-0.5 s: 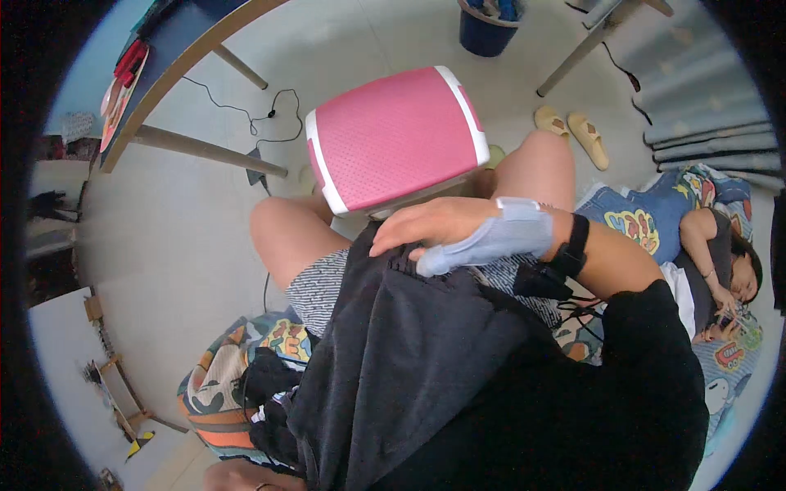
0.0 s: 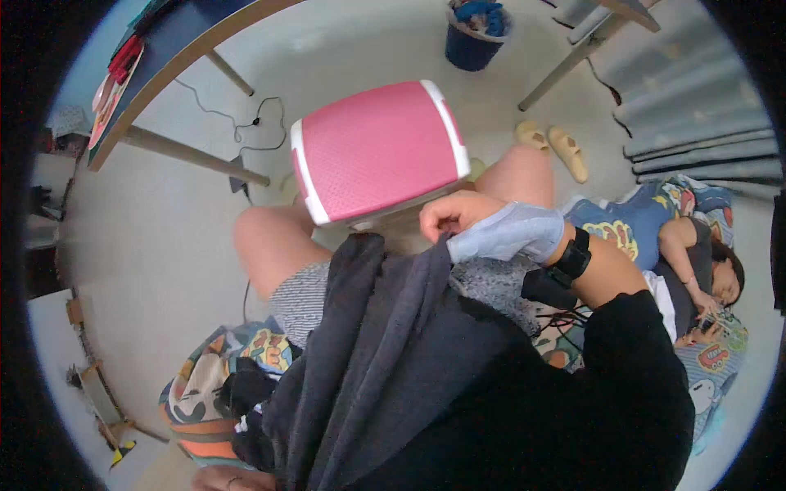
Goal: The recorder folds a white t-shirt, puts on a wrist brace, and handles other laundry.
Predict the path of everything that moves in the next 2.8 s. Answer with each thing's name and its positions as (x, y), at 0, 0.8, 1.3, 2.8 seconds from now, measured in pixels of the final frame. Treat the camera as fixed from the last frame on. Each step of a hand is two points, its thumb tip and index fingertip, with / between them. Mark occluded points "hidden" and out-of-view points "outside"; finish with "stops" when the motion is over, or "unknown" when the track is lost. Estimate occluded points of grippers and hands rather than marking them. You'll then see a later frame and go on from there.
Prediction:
dark gray garment: (366, 356) (390, 338) (343, 344) (354, 351)
right hand: (446, 260)/(436, 246) (477, 210)/(474, 205) (433, 267)/(425, 256) (502, 363)/(480, 343)

